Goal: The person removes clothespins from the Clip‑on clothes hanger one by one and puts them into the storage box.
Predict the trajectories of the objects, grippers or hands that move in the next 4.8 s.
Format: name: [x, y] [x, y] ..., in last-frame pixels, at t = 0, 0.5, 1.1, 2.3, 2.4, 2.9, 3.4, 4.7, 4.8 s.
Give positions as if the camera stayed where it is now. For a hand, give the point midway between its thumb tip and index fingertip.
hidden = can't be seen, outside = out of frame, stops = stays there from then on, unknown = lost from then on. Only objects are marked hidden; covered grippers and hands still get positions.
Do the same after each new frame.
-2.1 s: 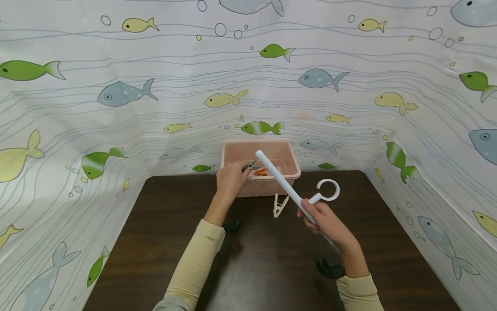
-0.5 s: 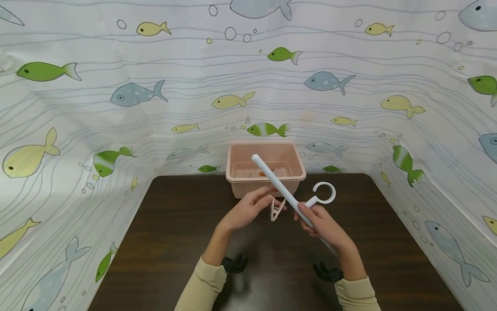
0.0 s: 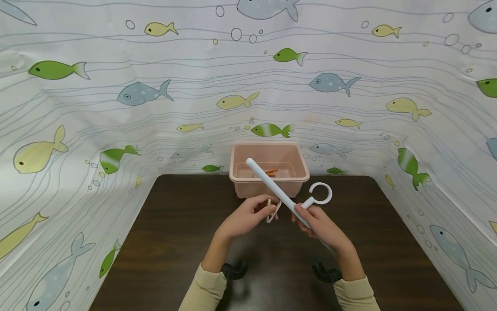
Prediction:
white clip-on clothes hanger: [297, 210] [291, 213] [290, 216] [282, 220] [282, 219] [281, 218] [282, 218] [295, 216] [296, 216]
pale pink clothespin: [273, 212] [263, 205] [261, 209] [258, 209] [259, 209] [261, 208] [260, 210] [250, 177] [249, 175]
left hand: [274, 211] [268, 211] [267, 219] [259, 218] [259, 216] [259, 210] [260, 213] [249, 179] [249, 177]
right hand: [292, 215] [287, 219] [285, 222] [276, 227] [276, 226] [275, 225] [276, 225] [289, 222] [289, 222]

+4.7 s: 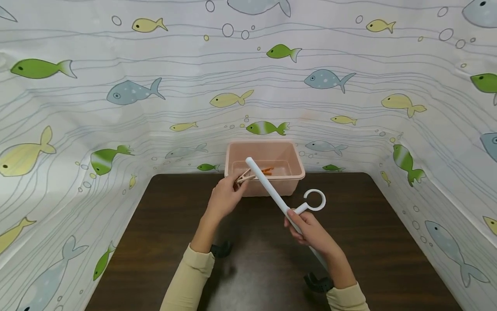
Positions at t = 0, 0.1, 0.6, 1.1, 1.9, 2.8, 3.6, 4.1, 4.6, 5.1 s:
white clip-on clothes hanger: [290, 215] [291, 215] [290, 217] [289, 219] [287, 220] [296, 221] [290, 220] [273, 212] [268, 215] [267, 217]
pale pink clothespin: [245, 176] [244, 174] [248, 159] [252, 155] [252, 172] hidden hidden hidden hidden hidden
left hand: [244, 178] [243, 176] [244, 160] [250, 155] [252, 167] [243, 179] [251, 206] [231, 208] [221, 217] [214, 223]
right hand: [284, 221] [284, 221] [284, 224] [284, 227] [281, 227] [289, 225] [287, 230] [297, 224] [311, 221] [315, 222]

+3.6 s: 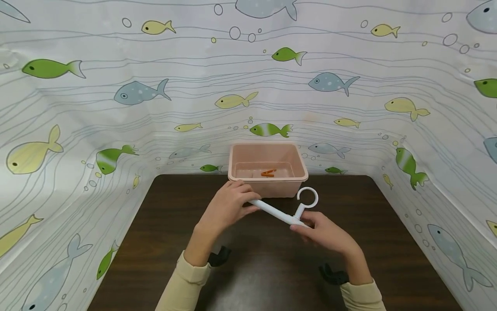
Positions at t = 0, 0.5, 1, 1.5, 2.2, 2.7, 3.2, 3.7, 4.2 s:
white clip-on clothes hanger: [294, 221] [277, 213] [271, 216] [270, 219] stops
left hand: [255, 207] [236, 209] [225, 218] [218, 223] [214, 224] [215, 224] stops
right hand: [291, 231] [301, 225] [315, 222] [318, 224] [314, 222] stops

